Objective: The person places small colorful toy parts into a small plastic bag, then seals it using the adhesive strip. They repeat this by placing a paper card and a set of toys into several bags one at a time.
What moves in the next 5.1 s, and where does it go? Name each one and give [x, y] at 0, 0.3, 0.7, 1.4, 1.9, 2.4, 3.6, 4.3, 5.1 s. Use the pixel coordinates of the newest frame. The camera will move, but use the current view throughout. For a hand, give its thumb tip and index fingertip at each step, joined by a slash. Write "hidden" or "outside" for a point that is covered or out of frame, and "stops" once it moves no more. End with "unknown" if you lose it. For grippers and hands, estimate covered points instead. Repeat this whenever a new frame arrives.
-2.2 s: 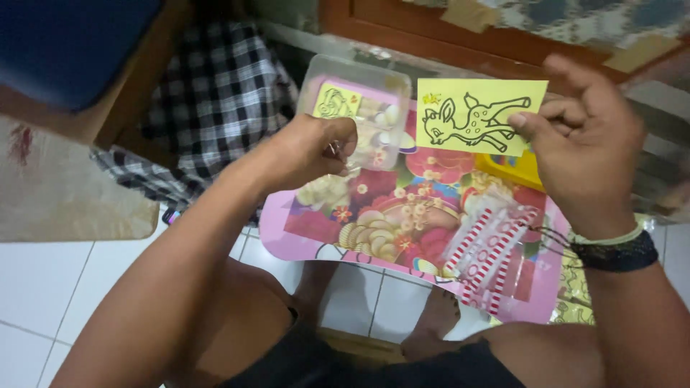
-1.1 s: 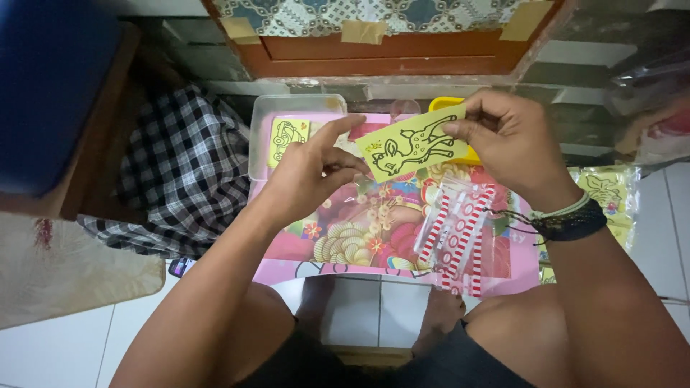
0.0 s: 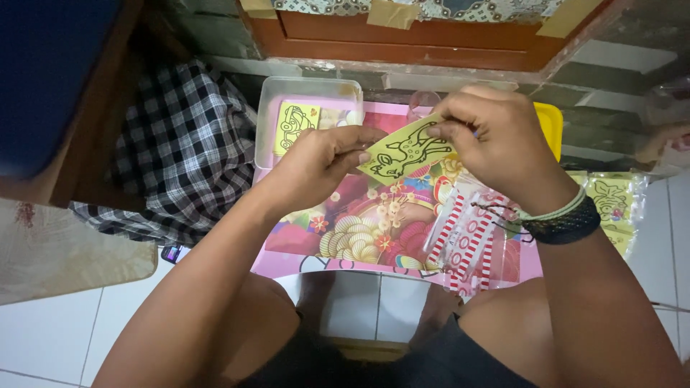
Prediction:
yellow card with deer drawing: [408, 151] [392, 162] [381, 169] [372, 167] [372, 157] [366, 156] [375, 146] [376, 147] [384, 170]
small clear plastic bag: [377, 176] [389, 164] [386, 162] [381, 157] [383, 147] [378, 143] [392, 130] [392, 133] [391, 161]
small multicolored toy packet: hidden hidden hidden hidden hidden hidden [463, 83] [437, 117] [395, 155]
left hand: [357, 161]/[381, 142] [374, 167]/[393, 135] [379, 166]/[383, 122] [372, 178]/[365, 132] [364, 167]/[359, 144] [358, 165]/[351, 140] [364, 161]/[350, 143] [367, 163]/[356, 143] [380, 176]/[378, 155]
right hand: [440, 132]/[436, 126] [415, 146]/[419, 136] [408, 143]/[409, 140] [411, 153]/[414, 144] [492, 127]/[489, 122] [487, 146]/[486, 133] [469, 93]/[479, 81] [442, 125]/[447, 117] [415, 154]/[411, 144]

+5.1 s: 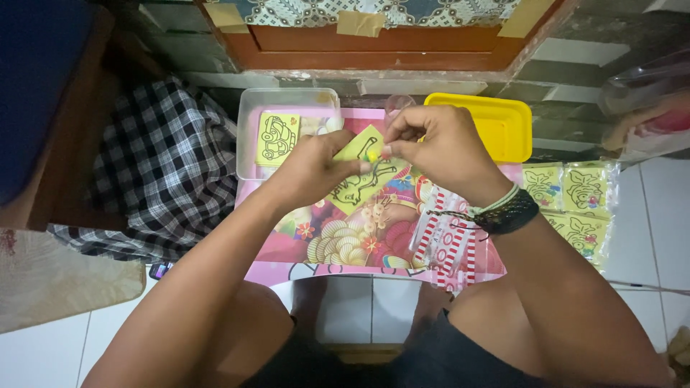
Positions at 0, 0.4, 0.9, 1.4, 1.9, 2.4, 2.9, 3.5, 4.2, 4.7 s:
yellow card with deer drawing: [362, 169] [350, 171] [328, 148] [323, 149] [318, 147] [314, 145] [315, 144] [327, 144] [357, 157] [358, 156]
small clear plastic bag: [369, 161] [358, 158] [342, 133] [334, 134] [328, 132] [324, 130] [324, 129] [342, 130] [364, 147] [364, 146]
small multicolored toy packet: [372, 154] [351, 167] [336, 165] [329, 169] [323, 167] [320, 165] [321, 165] [331, 162] [366, 171] [356, 178]
left hand: [360, 175]/[356, 155] [354, 139]/[341, 163] [323, 142]/[322, 135] [315, 143]/[315, 136] [309, 140]/[310, 135] [307, 138]/[308, 136] [308, 138]/[309, 133] [322, 146]/[324, 129] [352, 156]/[351, 140] [353, 147]/[352, 143]
right hand: [391, 152]/[385, 142] [382, 144]/[366, 144] [424, 89]/[415, 86] [409, 131]/[400, 125] [400, 130]/[401, 128] [403, 125]/[397, 118] [400, 126]/[395, 124] [440, 77]/[439, 70] [373, 143]/[376, 129] [377, 130]/[377, 142]

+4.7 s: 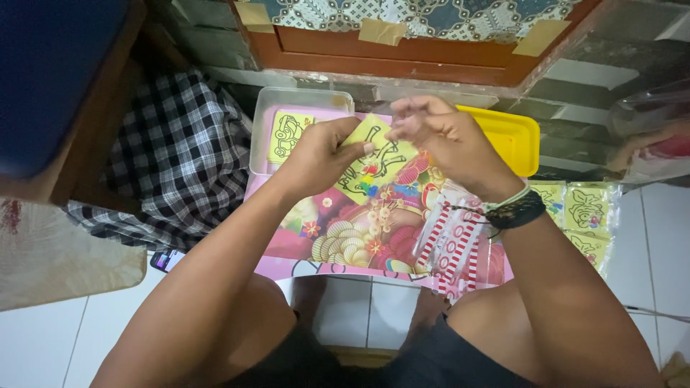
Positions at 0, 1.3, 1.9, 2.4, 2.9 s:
yellow card with deer drawing: [373, 160] [382, 148] [370, 143] [370, 144] [376, 158]
small clear plastic bag: [379, 151] [388, 126] [372, 119] [371, 137] [376, 155]
small multicolored toy packet: [370, 181] [388, 169] [377, 164] [371, 158] [383, 176]
left hand: [369, 151]/[368, 147] [342, 104]/[332, 53] [359, 119]/[365, 99] [358, 135]/[365, 112] [358, 138]/[360, 125]
right hand: [396, 135]/[394, 147] [416, 112]/[410, 111] [412, 123]/[426, 72] [401, 132]/[401, 111] [404, 129]/[405, 127]

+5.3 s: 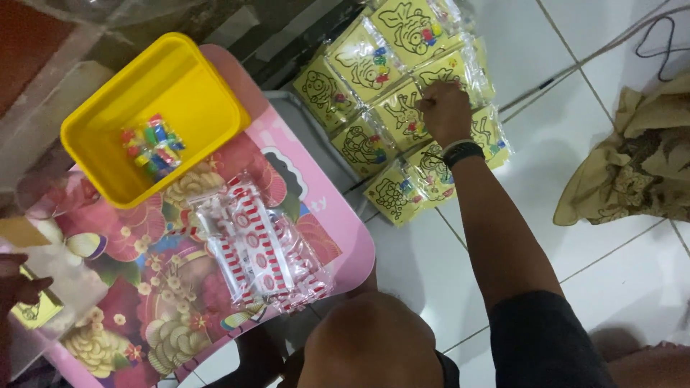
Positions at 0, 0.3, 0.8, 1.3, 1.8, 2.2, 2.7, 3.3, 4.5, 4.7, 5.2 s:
small clear plastic bag: hidden hidden hidden hidden [234, 180] [230, 187] [234, 168] [45, 203] outside outside [43, 297]
red-and-white striped pack of plastic bags: [257, 248] [257, 248] [257, 248] [257, 248] [252, 236] [261, 246] [308, 210] [263, 256] stops
left hand: [44, 263]/[24, 235] [27, 255]/[34, 248] [104, 273]/[105, 258] [91, 282]/[91, 267] [68, 284]/[73, 267] [243, 214]/[217, 165] [272, 180]/[269, 172] [75, 253]/[91, 199] outside outside [60, 318]/[15, 270]
right hand: [423, 105]/[424, 106] [422, 83]/[431, 85] [222, 174]/[226, 162] [262, 165]/[255, 157] [236, 151]/[225, 152] [235, 161]/[233, 169] [224, 128]/[221, 135] [50, 127]/[55, 124] [10, 291]/[11, 277] outside [51, 286]/[34, 293]

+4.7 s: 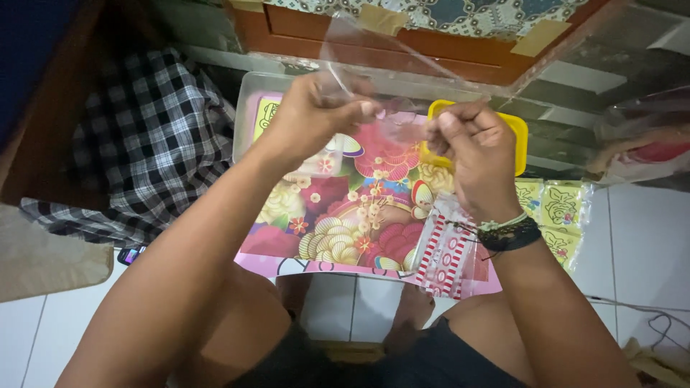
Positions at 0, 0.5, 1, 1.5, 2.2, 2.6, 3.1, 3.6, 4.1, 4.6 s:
small clear plastic bag: [388, 78] [396, 165] [397, 164] [394, 159] [385, 159] [383, 168] [340, 139] [230, 124] [201, 131] [199, 132]
left hand: [368, 112]/[372, 106] [383, 182]/[398, 142] [382, 162]/[384, 144] [385, 170]/[399, 121] [370, 143]/[393, 67] [375, 165]/[371, 158] [326, 143]/[326, 137] [219, 135]/[223, 133] [196, 140]/[201, 141] [194, 142]/[199, 139]
right hand: [443, 124]/[442, 116] [414, 166]/[408, 162] [417, 155]/[414, 146] [417, 154]/[402, 150] [423, 149]/[421, 145] [401, 164]/[399, 162] [383, 151]/[375, 139] [287, 146]/[281, 139] [290, 153]/[280, 133] [294, 155]/[283, 134]

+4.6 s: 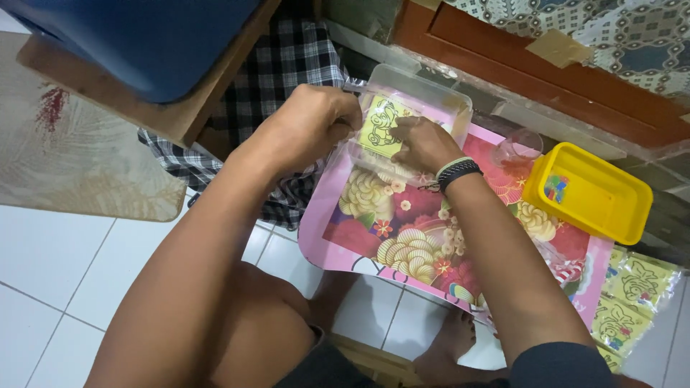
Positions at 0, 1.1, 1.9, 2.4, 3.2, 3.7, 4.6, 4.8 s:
small clear plastic bag: [356, 121] [394, 113] [521, 178] [515, 208] [519, 224] [533, 215] [534, 196] [517, 183]
yellow card with car drawing: [385, 125] [445, 117] [661, 162] [620, 206] [552, 231] [541, 222] [532, 205] [508, 191]
left hand: [345, 129]/[353, 128] [371, 123]/[383, 125] [498, 177]/[510, 177] [499, 191]/[507, 192] [507, 210]/[551, 185] [534, 203]/[568, 163] [496, 212]/[513, 174] [478, 197]/[495, 168]
right hand: [396, 159]/[391, 135] [450, 138]/[460, 130] outside [673, 194]/[667, 196] [576, 208]/[573, 210] [564, 208]/[577, 199] [581, 209]/[579, 194] [589, 201]/[588, 190]

